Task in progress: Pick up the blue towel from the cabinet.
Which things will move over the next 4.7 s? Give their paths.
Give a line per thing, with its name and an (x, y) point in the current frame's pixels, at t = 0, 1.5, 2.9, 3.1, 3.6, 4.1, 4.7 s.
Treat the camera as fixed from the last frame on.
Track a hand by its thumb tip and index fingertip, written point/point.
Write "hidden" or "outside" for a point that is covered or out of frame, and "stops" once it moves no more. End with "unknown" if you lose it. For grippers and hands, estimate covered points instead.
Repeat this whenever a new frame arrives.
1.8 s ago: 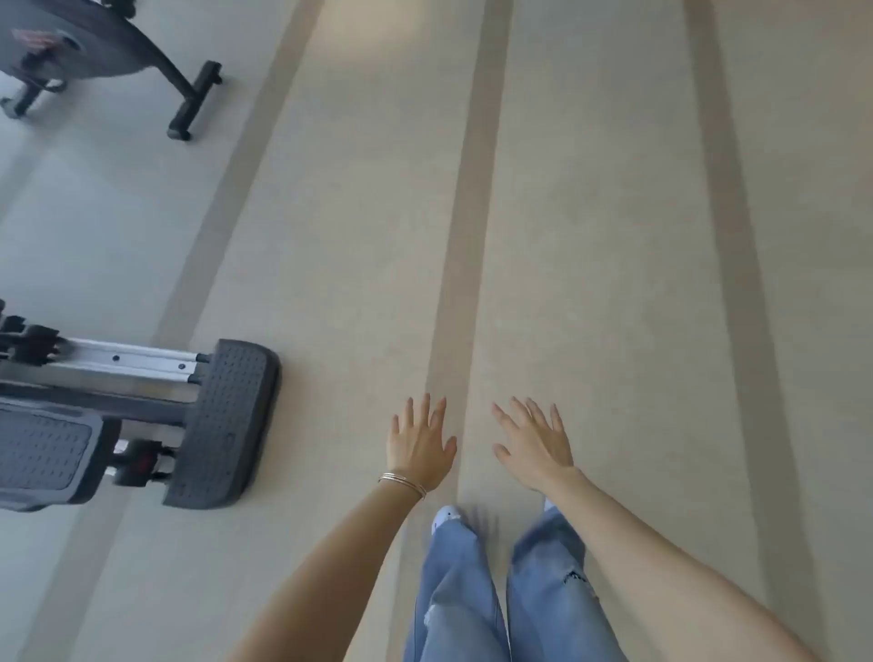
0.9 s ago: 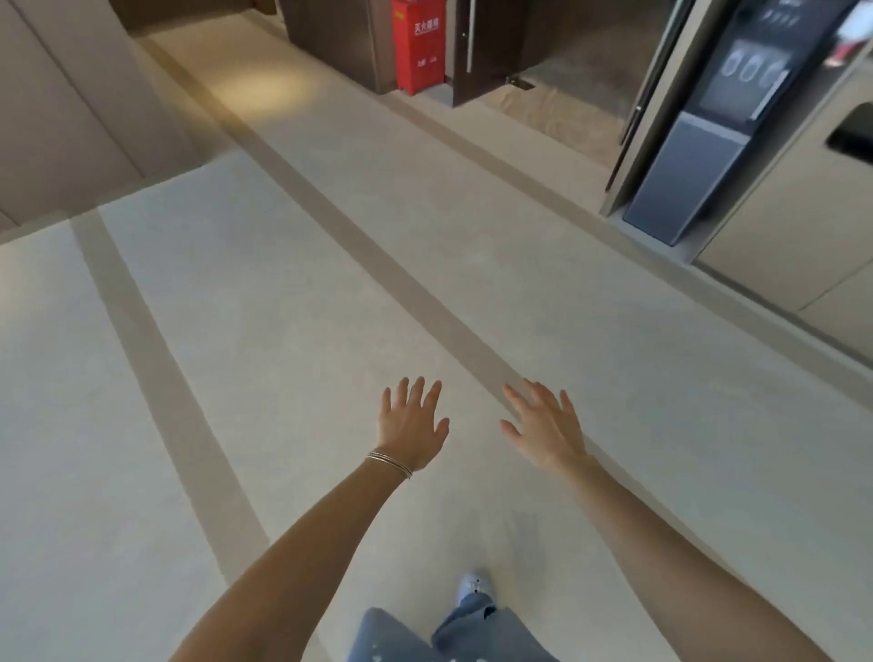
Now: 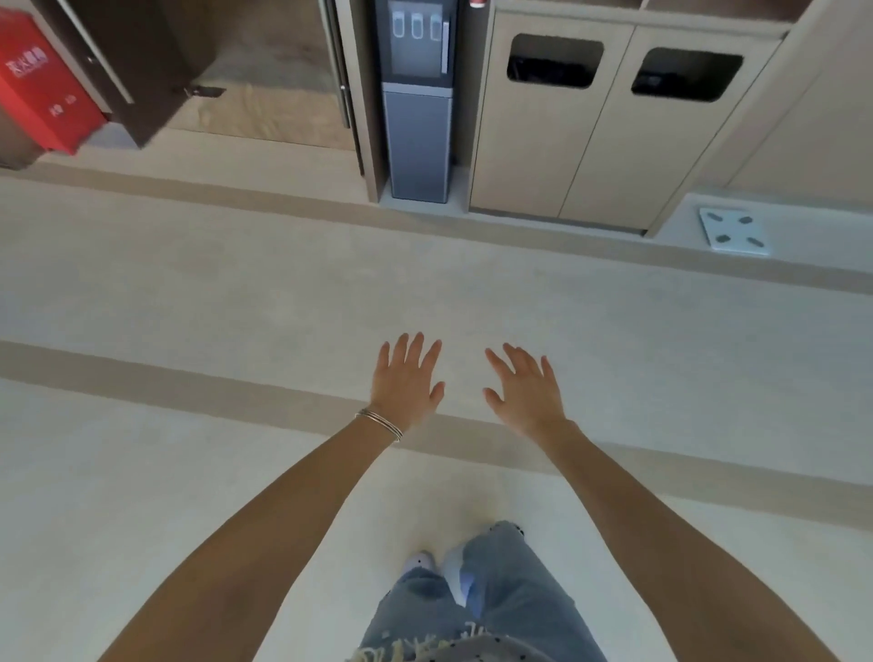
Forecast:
left hand: (441, 376)/(436, 334) (542, 103)/(541, 82) (567, 11)/outside (569, 3)/outside outside outside outside
right hand: (486, 383)/(491, 344) (565, 115)/(571, 93) (594, 10)/outside (590, 3)/outside outside outside outside

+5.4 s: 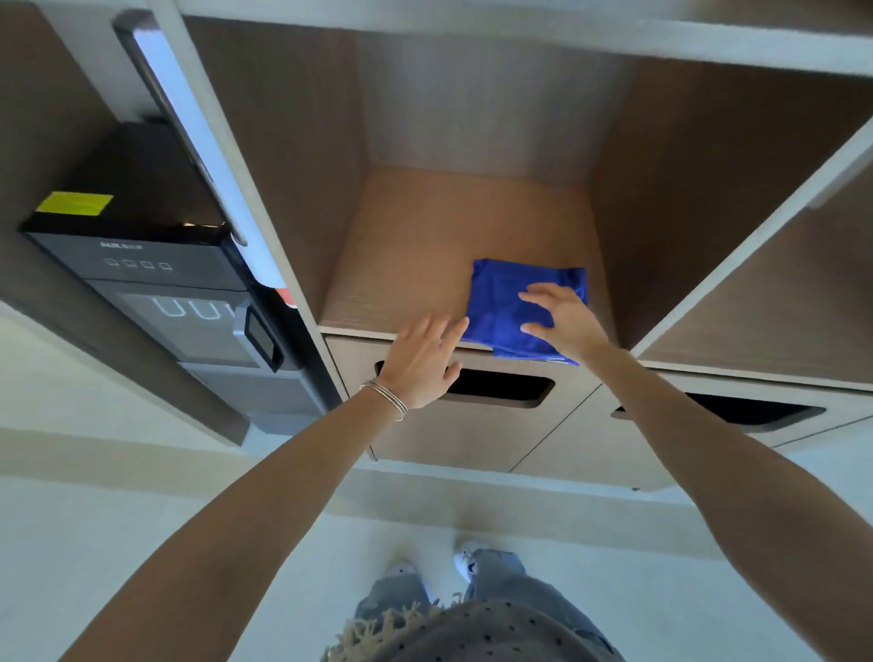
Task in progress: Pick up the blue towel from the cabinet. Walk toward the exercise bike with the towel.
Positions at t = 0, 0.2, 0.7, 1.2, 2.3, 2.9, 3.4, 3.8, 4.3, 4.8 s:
blue towel: (524, 308) (525, 310) (520, 339) (426, 424) hidden hidden hidden hidden hidden hidden
left hand: (453, 366)/(456, 325) (463, 355)/(461, 316) (487, 372)/(469, 333) (398, 464)/(365, 440) unknown
right hand: (525, 327)/(523, 294) (522, 339)/(519, 291) (527, 350)/(509, 325) (425, 428)/(390, 412) outside unknown

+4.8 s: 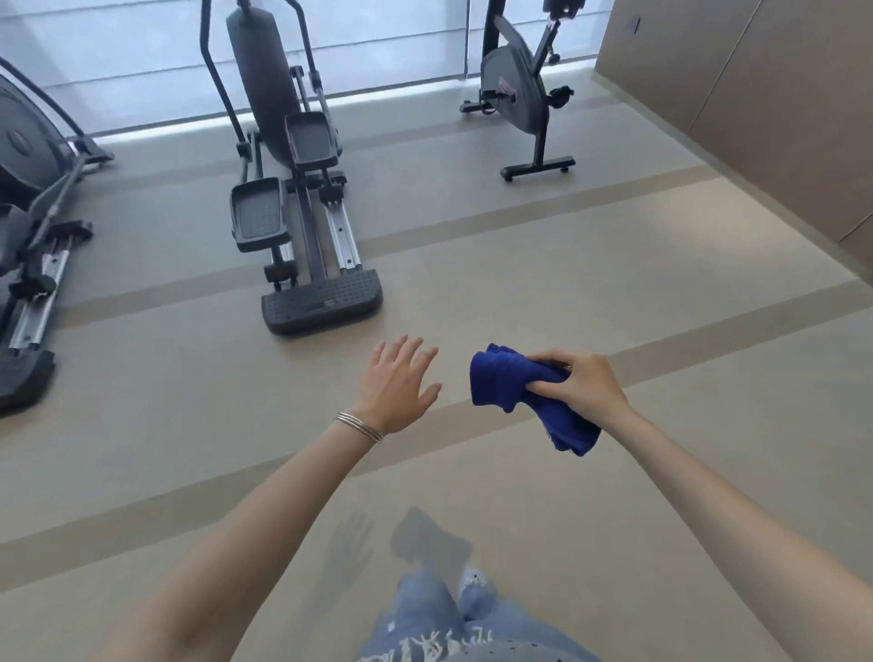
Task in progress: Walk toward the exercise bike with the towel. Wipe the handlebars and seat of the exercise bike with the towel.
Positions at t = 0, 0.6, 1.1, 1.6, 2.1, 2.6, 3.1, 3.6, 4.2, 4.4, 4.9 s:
blue towel: (532, 392) (482, 229) (469, 165) (482, 95) (484, 65) (473, 19) outside outside outside outside outside
left hand: (438, 382)/(432, 344) (423, 220)/(422, 198) (422, 163)/(424, 145) (444, 97)/(443, 83) (450, 67)/(451, 55) (445, 19)/(447, 12) outside outside outside outside outside
right hand: (531, 389)/(524, 365) (483, 226)/(478, 210) (471, 162)/(467, 148) (483, 93)/(480, 80) (485, 63)/(483, 53) (474, 17)/(473, 7) outside outside outside outside outside

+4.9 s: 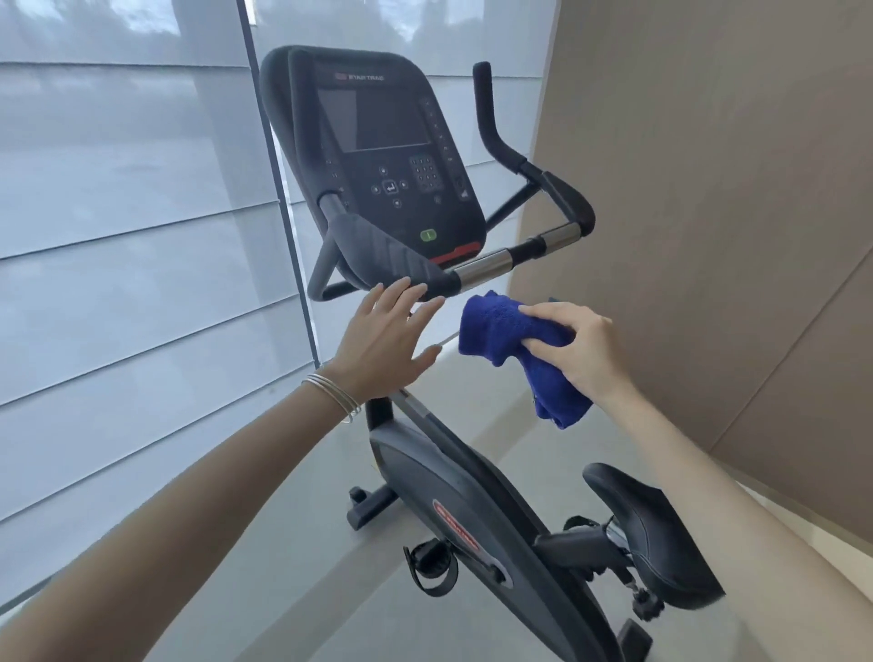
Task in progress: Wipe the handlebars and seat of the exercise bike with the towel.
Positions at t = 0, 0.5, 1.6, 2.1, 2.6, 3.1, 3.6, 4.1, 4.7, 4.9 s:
blue towel: (521, 349) (490, 281) (485, 269) (511, 265) (486, 261) (465, 253) (487, 246) (481, 249) (483, 251) (469, 260)
left hand: (434, 347)/(433, 301) (432, 271)/(426, 244) (429, 274)/(417, 269) (431, 272)/(421, 267) (401, 261)/(407, 256) (352, 218)/(377, 236) (363, 205)/(358, 219) (362, 204)/(361, 222) (364, 205)/(371, 219) (367, 208)/(385, 218)
right hand: (526, 343)/(520, 311) (491, 280)/(486, 253) (482, 280)/(476, 248) (511, 265)/(505, 239) (489, 268)/(472, 241) (465, 254)/(451, 238) (496, 240)/(474, 237) (488, 243)/(468, 246) (494, 243)/(475, 236) (478, 257)/(459, 247)

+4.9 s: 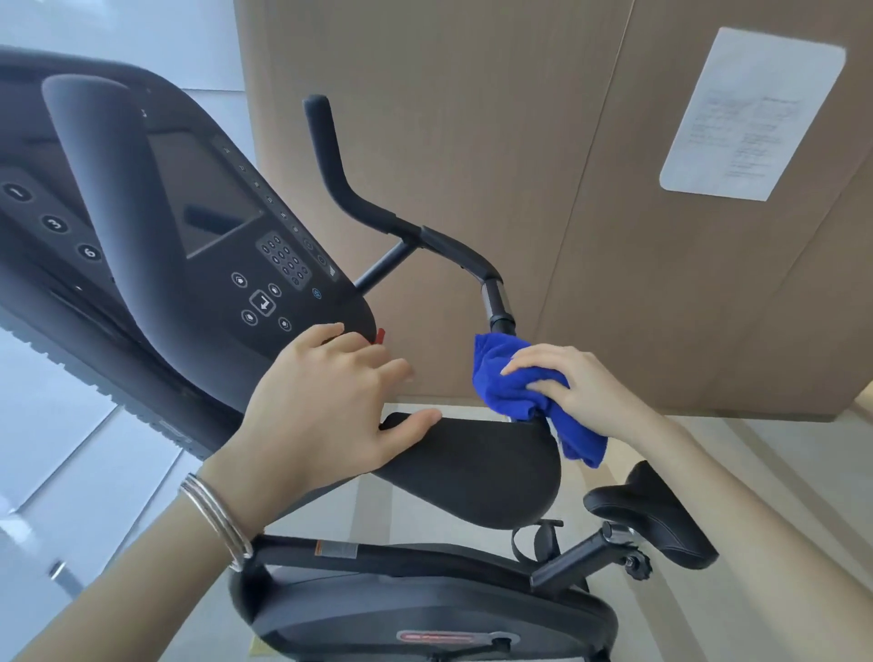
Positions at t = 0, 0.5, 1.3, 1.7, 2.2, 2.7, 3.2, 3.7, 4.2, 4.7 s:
blue towel: (531, 390) (549, 374) (550, 406) (568, 462) (570, 365) (523, 299) (522, 293) (519, 298) (519, 367) (510, 323)
left hand: (439, 400)/(403, 386) (578, 458)/(502, 440) (585, 466)/(508, 434) (586, 467)/(506, 436) (589, 449)/(511, 420) (552, 376)/(522, 345) (517, 341)/(504, 326) (509, 357)/(499, 329) (520, 353)/(505, 333) (512, 359)/(503, 333)
right hand: (537, 381)/(503, 376) (554, 372)/(539, 354) (540, 392)/(541, 370) (545, 451)/(539, 423) (570, 360)/(568, 337) (526, 288)/(511, 277) (524, 290)/(512, 276) (523, 303)/(517, 284) (516, 361)/(508, 344) (508, 315)/(503, 303)

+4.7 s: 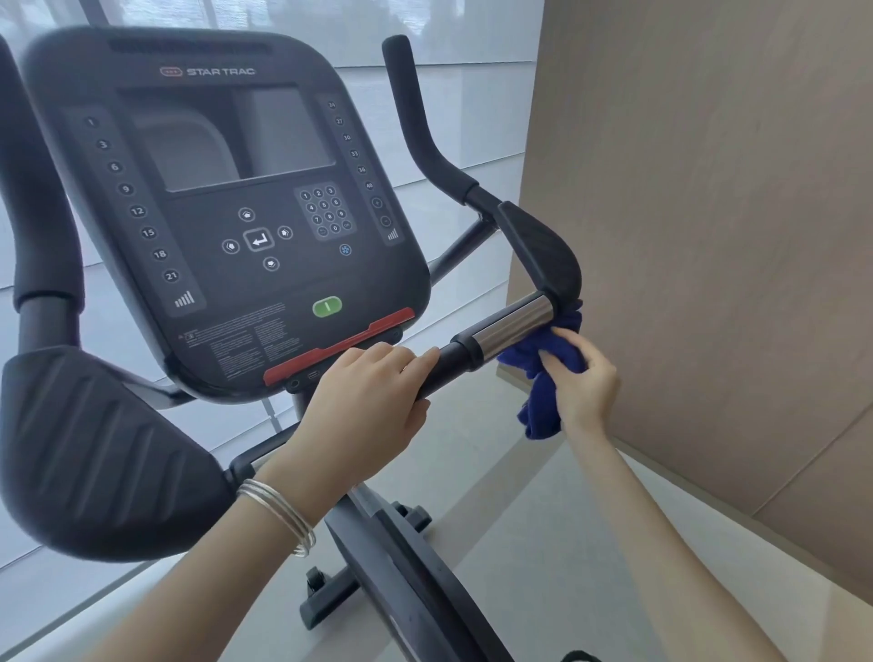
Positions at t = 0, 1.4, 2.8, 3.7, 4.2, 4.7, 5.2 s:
blue towel: (544, 366) (519, 320) outside outside outside outside outside
left hand: (421, 400)/(429, 360) (396, 438)/(392, 392) outside outside outside outside outside
right hand: (543, 354)/(549, 334) (505, 290)/(482, 287) outside outside outside outside outside

